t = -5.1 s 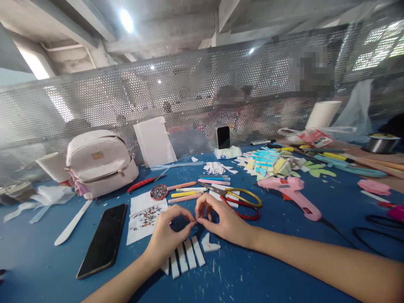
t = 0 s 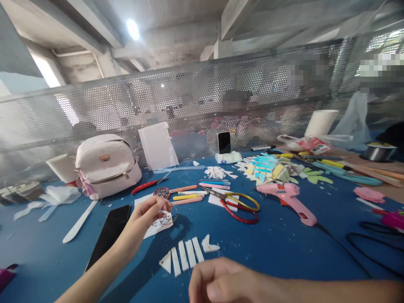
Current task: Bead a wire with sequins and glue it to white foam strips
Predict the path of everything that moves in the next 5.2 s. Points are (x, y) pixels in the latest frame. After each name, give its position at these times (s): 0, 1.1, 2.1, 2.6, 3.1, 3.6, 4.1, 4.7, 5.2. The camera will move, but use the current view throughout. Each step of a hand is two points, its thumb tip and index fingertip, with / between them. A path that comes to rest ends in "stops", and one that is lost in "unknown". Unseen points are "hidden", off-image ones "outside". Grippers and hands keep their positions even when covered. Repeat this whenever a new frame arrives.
thin wire beaded with sequins: (168, 215) (189, 220) stops
left hand: (165, 200)/(168, 212) (186, 216)/(189, 220) (185, 218)/(189, 222) (185, 217)/(189, 221) (187, 218)/(188, 223) (187, 218)/(187, 223) (187, 218)/(188, 224) (187, 219)/(188, 225) (184, 218)/(186, 225)

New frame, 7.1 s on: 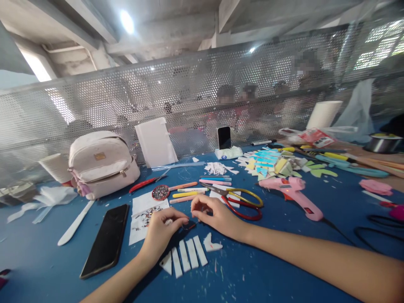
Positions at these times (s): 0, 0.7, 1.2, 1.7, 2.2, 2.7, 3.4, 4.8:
thin wire beaded with sequins: (190, 226) (190, 226) (192, 226) (194, 224) (193, 222) (192, 223) (190, 224) (138, 250)
white foam strip fishbone: (187, 255) (187, 255) (187, 255) (187, 255) (187, 255) (187, 255) (187, 255) (168, 255)
left hand: (186, 218)/(189, 222) (189, 220)/(190, 224) (189, 219)/(192, 223) (190, 217)/(194, 217) (190, 215)/(193, 219) (189, 214)/(189, 221) (185, 210)/(185, 217) (141, 232)/(140, 246)
right hand: (193, 212)/(194, 214) (193, 218)/(193, 220) (195, 216)/(195, 218) (194, 213)/(195, 215) (194, 212)/(195, 215) (192, 208)/(193, 211) (188, 212)/(188, 216) (160, 279)/(155, 242)

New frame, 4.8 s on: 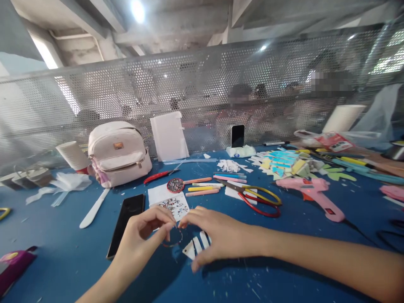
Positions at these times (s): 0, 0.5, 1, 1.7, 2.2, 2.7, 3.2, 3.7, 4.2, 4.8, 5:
thin wire beaded with sequins: (172, 238) (178, 252) (178, 251) (184, 239) (185, 238) (185, 246) (186, 244) (183, 247) (183, 248) (184, 246) (185, 242)
white foam strip fishbone: (199, 245) (209, 244) (212, 238) stops
left hand: (174, 221)/(173, 234) (176, 233)/(177, 246) (178, 234)/(179, 245) (187, 231)/(188, 240) (185, 230)/(187, 241) (187, 240)/(190, 250) (187, 240)/(191, 249) (186, 235)/(190, 244) (187, 236)/(188, 244) (187, 237)/(189, 241) (187, 235)/(190, 238)
right hand: (192, 266)/(182, 232) (206, 267)/(199, 238) (194, 234)/(195, 236) (189, 224)/(186, 226) (188, 228)/(187, 228) (194, 238)/(194, 235) (189, 235)/(191, 232) (190, 231)/(188, 224) (188, 242)/(186, 235) (187, 235)/(187, 232) (187, 232)/(188, 230)

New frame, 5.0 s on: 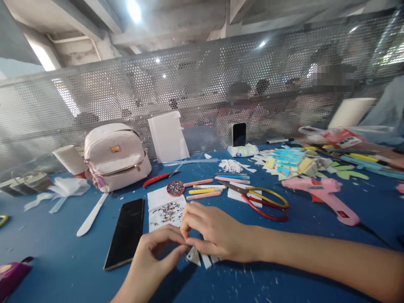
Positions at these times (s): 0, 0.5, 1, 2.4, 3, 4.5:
thin wire beaded with sequins: (186, 254) (183, 249) (183, 244) (180, 247) (168, 240) (183, 260)
white foam strip fishbone: (206, 259) (206, 259) (206, 259) (206, 259) (206, 259) (213, 247)
left hand: (187, 245)/(191, 249) (184, 241)/(188, 246) (182, 240)/(185, 241) (178, 237)/(179, 245) (165, 222)/(166, 231) (183, 240)/(183, 250)
right hand: (187, 242)/(188, 241) (183, 240)/(185, 240) (183, 234)/(183, 235) (180, 231)/(180, 231) (185, 265)/(179, 236) (199, 259)/(191, 233)

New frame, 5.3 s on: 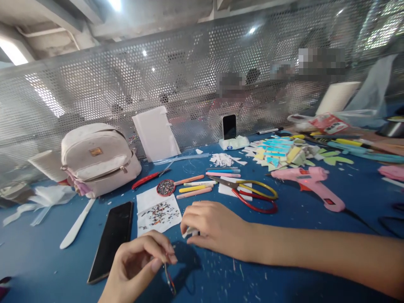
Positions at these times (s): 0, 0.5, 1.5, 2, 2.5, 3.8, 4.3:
thin wire beaded with sequins: (169, 278) (170, 259) (207, 271) hidden hidden hidden hidden
white foam strip fishbone: (191, 233) (201, 237) (220, 244) (223, 254) (223, 255) (225, 266) (221, 262)
left hand: (162, 255)/(167, 264) (162, 239)/(165, 248) (190, 267)/(212, 275) unknown
right hand: (189, 245)/(187, 236) (183, 230)/(186, 219) (210, 235)/(214, 225) (209, 245)/(215, 236) (212, 247)/(216, 239) (211, 244)/(209, 245) (218, 238)/(218, 236)

